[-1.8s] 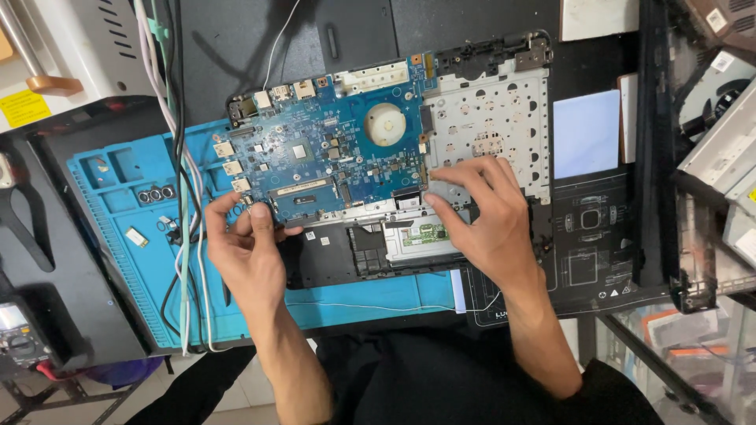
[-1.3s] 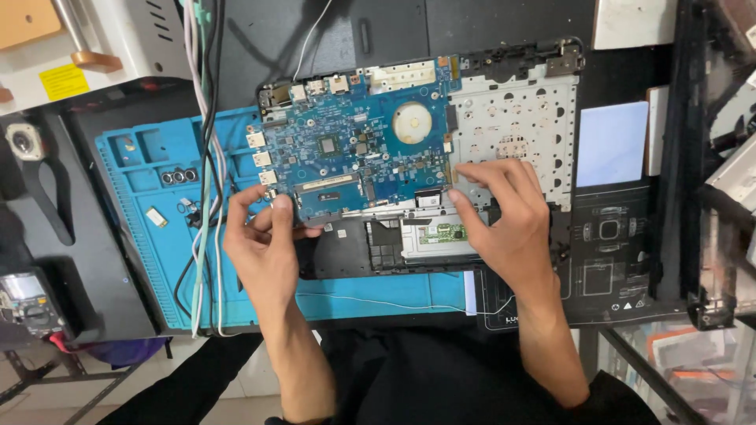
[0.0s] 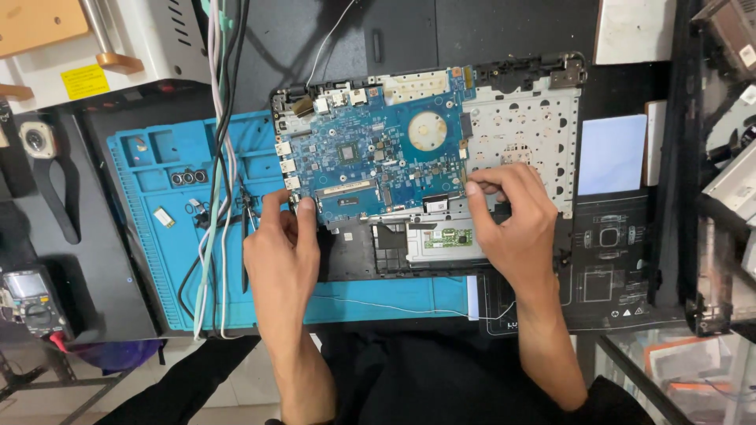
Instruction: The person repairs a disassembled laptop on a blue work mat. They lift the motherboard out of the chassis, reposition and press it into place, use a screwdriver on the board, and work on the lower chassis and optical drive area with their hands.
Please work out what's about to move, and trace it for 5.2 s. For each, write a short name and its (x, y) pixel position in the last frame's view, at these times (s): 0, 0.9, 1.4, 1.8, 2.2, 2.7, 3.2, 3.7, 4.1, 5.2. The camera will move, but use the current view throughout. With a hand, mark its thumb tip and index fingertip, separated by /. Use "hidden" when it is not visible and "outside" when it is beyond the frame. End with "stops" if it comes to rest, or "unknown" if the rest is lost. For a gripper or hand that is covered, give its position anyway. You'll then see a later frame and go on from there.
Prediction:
left hand: (305, 200)/(292, 195) (297, 187)/(279, 201) (288, 197)/(282, 202) (289, 191)/(283, 194) (291, 186)/(282, 190) (294, 186)/(283, 184) (279, 147)/(276, 167) (281, 145)/(280, 169) (318, 163)/(308, 153) (408, 173)/(408, 125)
right hand: (473, 184)/(476, 179) (461, 197)/(465, 159) (457, 202)/(461, 157) (454, 201)/(462, 155) (457, 198)/(463, 151) (456, 196)/(462, 149) (456, 193)/(466, 146) (453, 190)/(462, 146) (451, 186)/(468, 142) (439, 166)/(443, 123)

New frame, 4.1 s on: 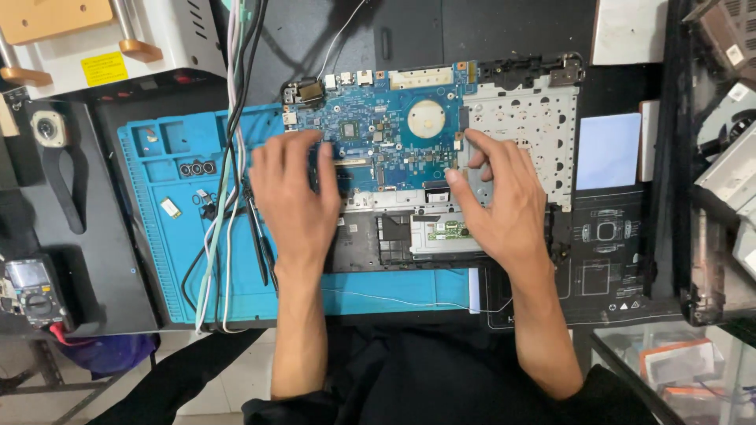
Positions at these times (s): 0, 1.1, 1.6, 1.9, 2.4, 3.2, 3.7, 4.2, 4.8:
left hand: (324, 149)/(315, 139) (410, 163)/(412, 115) (425, 156)/(415, 100) (436, 140)/(427, 89) (417, 150)/(412, 96) (363, 173)/(345, 127) (364, 186)/(348, 141) (424, 221)/(426, 185) (420, 223)/(430, 188)
right hand: (452, 175)/(469, 133) (441, 155)/(446, 113) (442, 156)/(443, 113) (441, 156)/(443, 112) (439, 156)/(442, 114) (438, 159)/(444, 115) (436, 159)/(444, 117) (448, 170)/(447, 119) (444, 170)/(446, 119)

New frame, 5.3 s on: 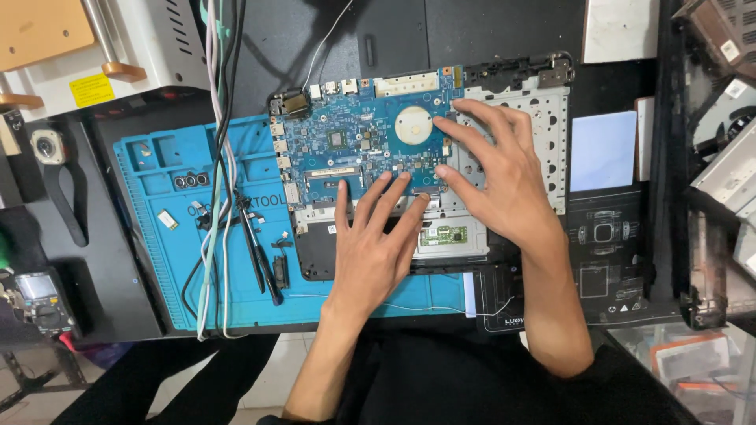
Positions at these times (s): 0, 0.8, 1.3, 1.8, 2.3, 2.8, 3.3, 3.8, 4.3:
left hand: (417, 228)/(425, 196) (408, 226)/(418, 200) (413, 218)/(411, 199) (412, 217)/(408, 200) (416, 224)/(412, 209) (417, 226)/(422, 201) (407, 213)/(406, 183) (404, 221)/(403, 187) (267, 279)/(255, 279)
right hand: (441, 174)/(440, 124) (444, 195)/(435, 131) (441, 203)/(434, 132) (440, 207)/(433, 133) (436, 217)/(430, 134) (441, 206)/(434, 133) (449, 196)/(435, 138) (438, 193)/(433, 138) (420, 198)/(398, 168)

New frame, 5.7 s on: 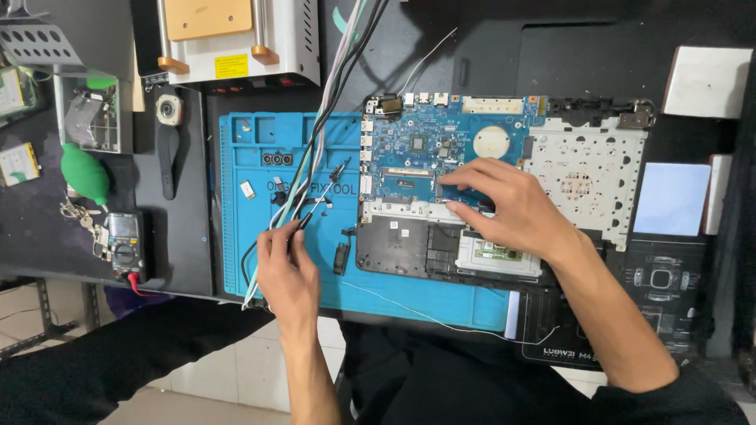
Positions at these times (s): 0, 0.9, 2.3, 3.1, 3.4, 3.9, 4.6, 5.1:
black-handled screwdriver: (310, 214) (385, 227) (379, 233) (380, 237) (377, 236) (373, 239) (306, 225) (322, 217)
left hand: (296, 234)/(295, 224) (364, 239)/(370, 226) (358, 246)/(358, 230) (363, 248)/(360, 239) (361, 247)/(358, 238) (355, 249)/(351, 237) (296, 239)/(289, 226) (295, 253)/(316, 216)
right hand: (450, 206)/(444, 183) (463, 196)/(457, 188) (462, 198)/(456, 192) (458, 199)/(457, 192) (460, 196)/(456, 191) (455, 204)/(446, 192) (449, 205)/(443, 182) (450, 206)/(444, 183)

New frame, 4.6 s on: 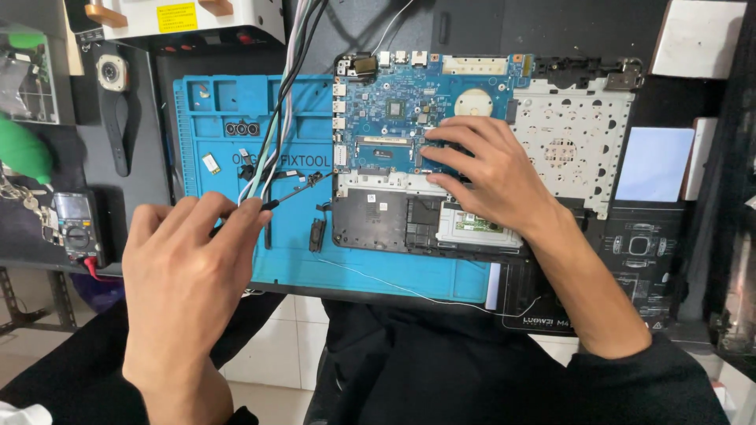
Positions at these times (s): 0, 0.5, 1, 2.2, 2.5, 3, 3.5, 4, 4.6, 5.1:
black-handled screwdriver: (276, 202) (293, 194) (301, 189) (304, 189) (301, 190) (297, 196) (305, 186) (305, 188) (294, 190) (249, 196)
left hand: (265, 218)/(257, 204) (264, 234)/(286, 191) (289, 211)/(261, 209) (281, 222)/(284, 199) (277, 224)/(295, 200) (276, 228)/(297, 186) (295, 210)/(269, 205) (274, 222)/(282, 199) (285, 213)/(265, 200) (230, 215)/(225, 213)

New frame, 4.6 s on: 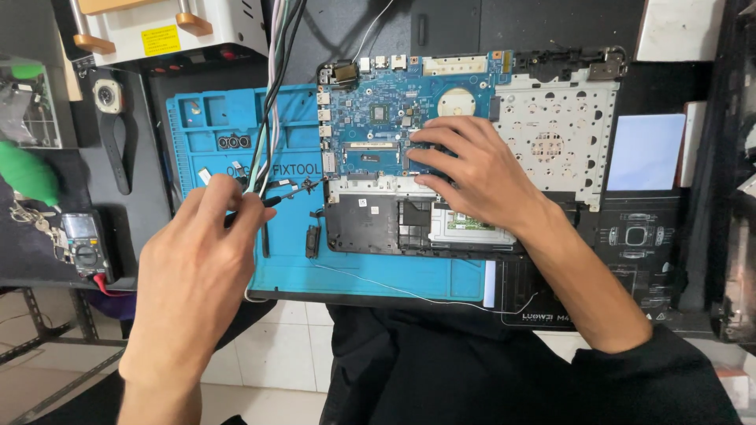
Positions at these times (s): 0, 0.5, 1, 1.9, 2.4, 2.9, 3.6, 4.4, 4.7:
black-handled screwdriver: (278, 199) (240, 207) (293, 203) stops
left hand: (269, 222)/(248, 210) (220, 227)/(216, 226) (286, 220)/(279, 222) (385, 189)/(362, 140) (388, 184)/(368, 138) (384, 176)/(366, 135) (387, 172)/(370, 136) (388, 175)/(370, 139) (387, 177)/(369, 143)
right hand: (420, 185)/(412, 160) (421, 185)/(413, 162) (417, 185)/(410, 162) (426, 177)/(422, 154) (474, 133)/(477, 104) (498, 123)/(506, 96) (502, 124)/(509, 95) (503, 127)/(506, 97) (499, 128)/(506, 101)

